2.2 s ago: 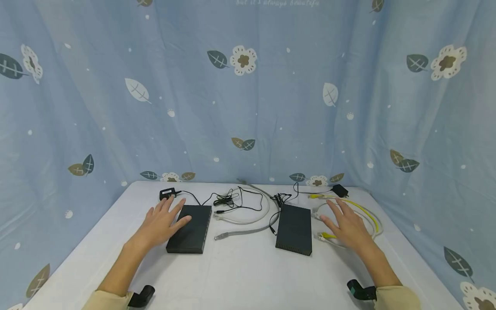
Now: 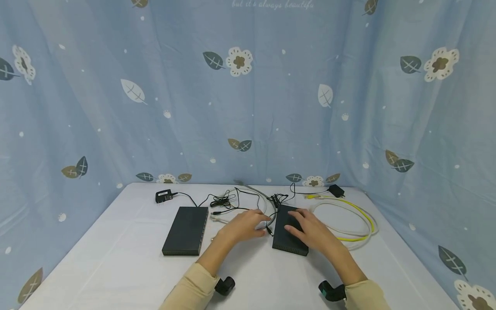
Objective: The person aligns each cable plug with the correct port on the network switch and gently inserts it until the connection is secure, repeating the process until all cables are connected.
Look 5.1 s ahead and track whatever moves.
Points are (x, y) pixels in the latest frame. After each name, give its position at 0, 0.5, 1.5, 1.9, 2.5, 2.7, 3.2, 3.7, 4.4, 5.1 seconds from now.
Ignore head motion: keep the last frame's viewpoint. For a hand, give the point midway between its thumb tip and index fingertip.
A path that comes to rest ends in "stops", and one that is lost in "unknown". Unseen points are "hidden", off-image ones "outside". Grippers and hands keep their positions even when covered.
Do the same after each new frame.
right hand: (286, 221) (285, 226) (286, 238) (288, 239) (291, 235) (291, 238) (287, 239) (282, 238) (285, 237) (289, 234)

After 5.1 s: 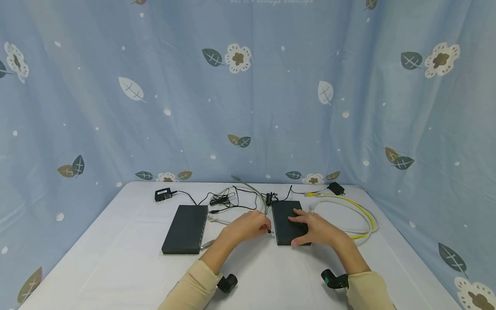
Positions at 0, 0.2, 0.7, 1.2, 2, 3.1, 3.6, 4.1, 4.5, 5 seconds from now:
left hand: (267, 233) (268, 234) (270, 235) (271, 237) (271, 238) (268, 236) (268, 237) (269, 237) (269, 237) (276, 240)

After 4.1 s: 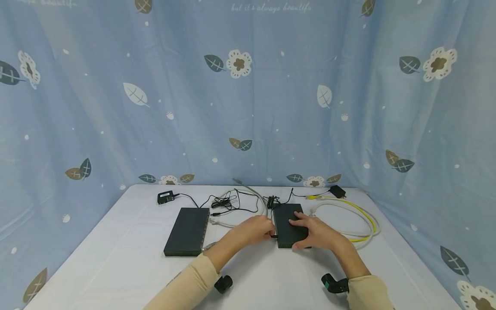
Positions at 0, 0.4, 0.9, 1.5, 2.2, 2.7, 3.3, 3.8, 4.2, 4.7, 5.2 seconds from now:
left hand: (269, 239) (269, 239) (277, 241) (281, 243) (284, 242) (275, 238) (290, 240) (294, 238) (295, 243) (288, 241) (285, 241)

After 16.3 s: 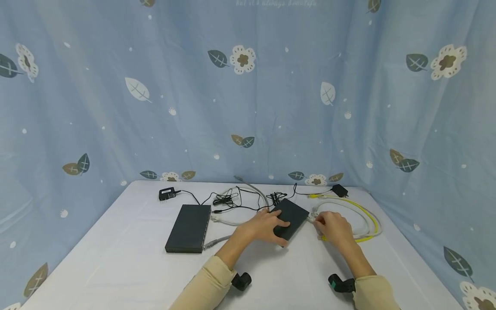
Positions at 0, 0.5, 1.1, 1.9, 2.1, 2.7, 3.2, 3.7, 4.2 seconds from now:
right hand: (315, 226) (314, 223) (320, 229) (333, 225) (334, 225) (332, 229) (331, 229) (331, 228) (329, 226)

